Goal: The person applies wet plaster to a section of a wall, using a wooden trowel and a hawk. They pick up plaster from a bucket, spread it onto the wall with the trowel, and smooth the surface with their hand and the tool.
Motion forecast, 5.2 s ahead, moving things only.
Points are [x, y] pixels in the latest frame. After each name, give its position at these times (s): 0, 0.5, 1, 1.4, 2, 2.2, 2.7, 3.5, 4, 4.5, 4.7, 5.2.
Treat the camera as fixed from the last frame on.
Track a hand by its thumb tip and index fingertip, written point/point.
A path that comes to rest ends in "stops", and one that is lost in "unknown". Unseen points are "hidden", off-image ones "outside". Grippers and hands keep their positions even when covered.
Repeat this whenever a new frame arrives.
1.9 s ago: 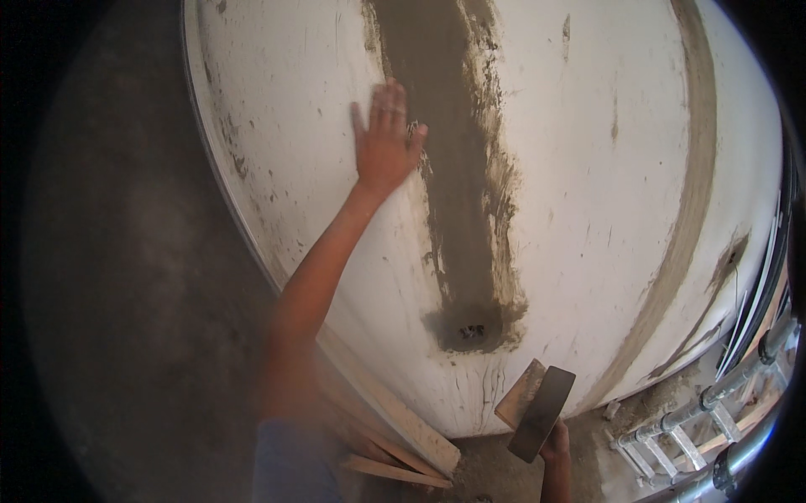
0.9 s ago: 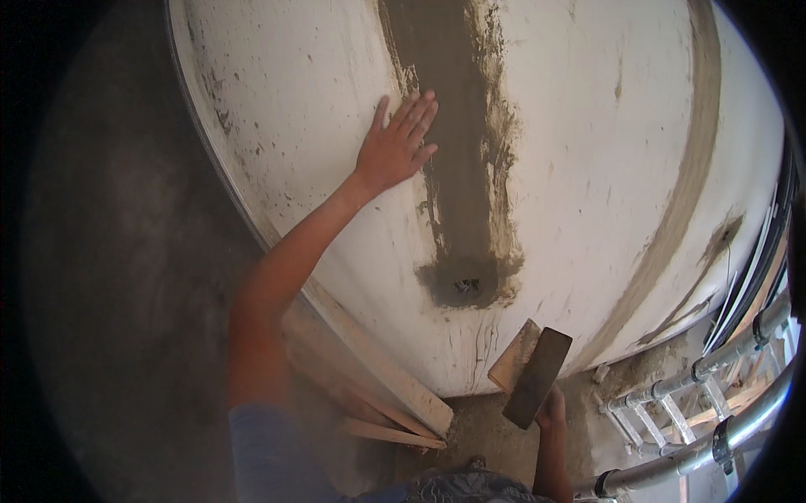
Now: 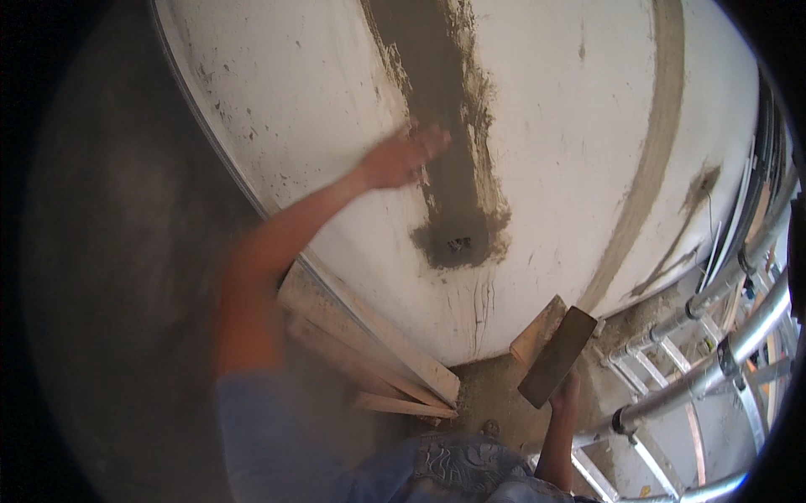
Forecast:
square wooden hawk board: [536, 332] [546, 406] [559, 467] outside outside outside outside outside outside outside outside outside
long rectangular wooden trowel: [557, 357] [555, 441] outside outside outside outside outside outside outside outside stops
left hand: [425, 176]/[445, 145] [534, 415]/[539, 421] [569, 459]/[569, 461] [577, 499]/[596, 495] outside outside outside outside outside outside outside outside
right hand: [568, 361]/[556, 350] [561, 450]/[556, 433] outside/[558, 501] outside outside outside outside outside outside outside outside outside

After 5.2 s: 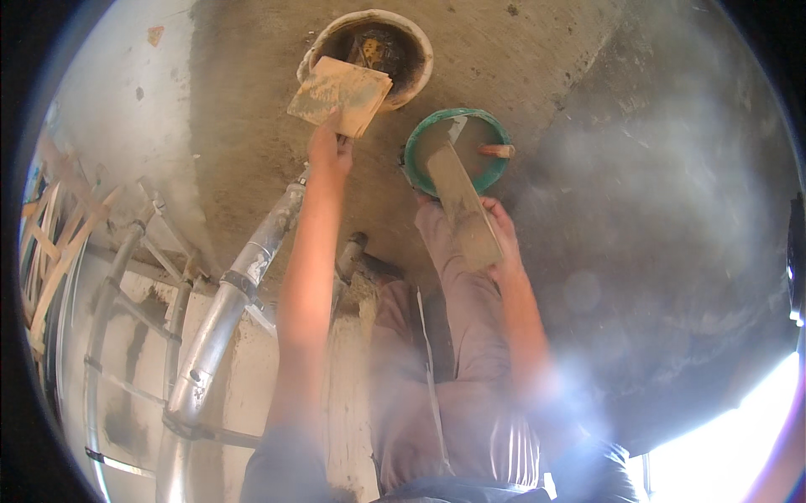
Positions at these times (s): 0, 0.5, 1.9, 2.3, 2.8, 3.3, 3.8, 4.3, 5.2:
square wooden hawk board: [339, 97] [331, 169] [366, 395] [353, 489] outside stops
long rectangular wooden trowel: [462, 207] hidden [378, 357] [306, 493] outside outside outside outside outside
left hand: [334, 107]/[335, 109] [322, 187]/[326, 176] [368, 410]/[370, 400] [362, 494]/[360, 484] outside stops
right hand: [480, 210]/[474, 199] [393, 60]/[394, 57] [307, 329]/[297, 302] [302, 497]/[306, 490] outside outside outside outside outside

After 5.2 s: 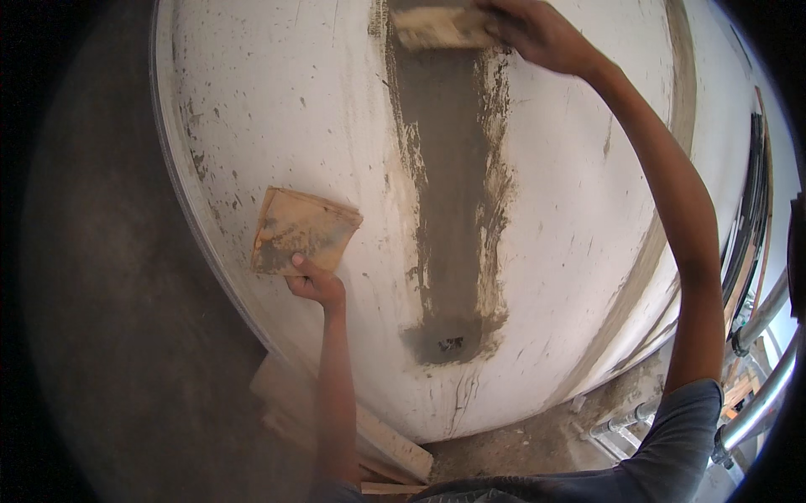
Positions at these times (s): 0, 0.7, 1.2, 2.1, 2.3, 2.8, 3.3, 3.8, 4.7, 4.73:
long rectangular wooden trowel: [451, 28] [448, 47] [447, 61] [468, 153] [442, 25] [498, 130] [485, 170] [443, 105] [379, 212] [378, 227]
right hand: [490, 34]/[473, 10] outside [486, 57]/[464, 36] [513, 141]/[488, 124] [470, 13]/outside [507, 133]/[484, 106] [510, 185]/[483, 165] [472, 108]/[468, 86] [389, 244]/[401, 222] [396, 247]/[406, 224]

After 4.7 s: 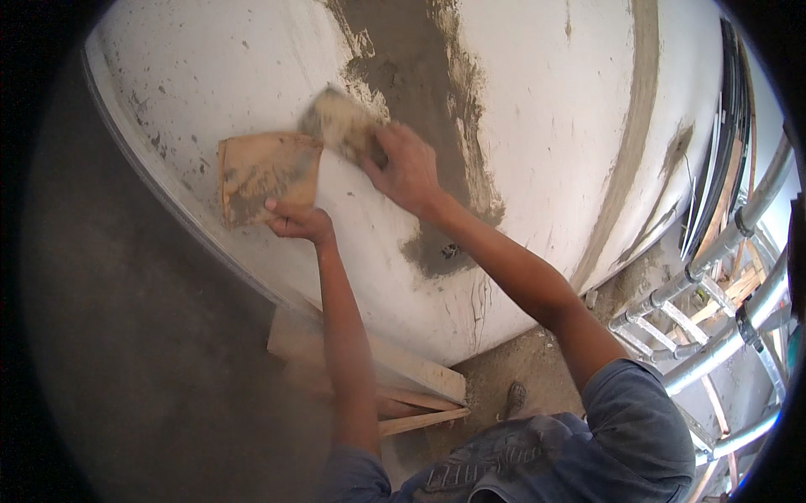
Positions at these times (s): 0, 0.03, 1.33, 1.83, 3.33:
long rectangular wooden trowel: [349, 128] [351, 143] [451, 137] [401, 46] [427, 85]
right hand: [367, 157]/[374, 133] [374, 158]/[380, 133] [453, 140]/[424, 139] [425, 38]/[393, 39] [460, 66]/[430, 61]

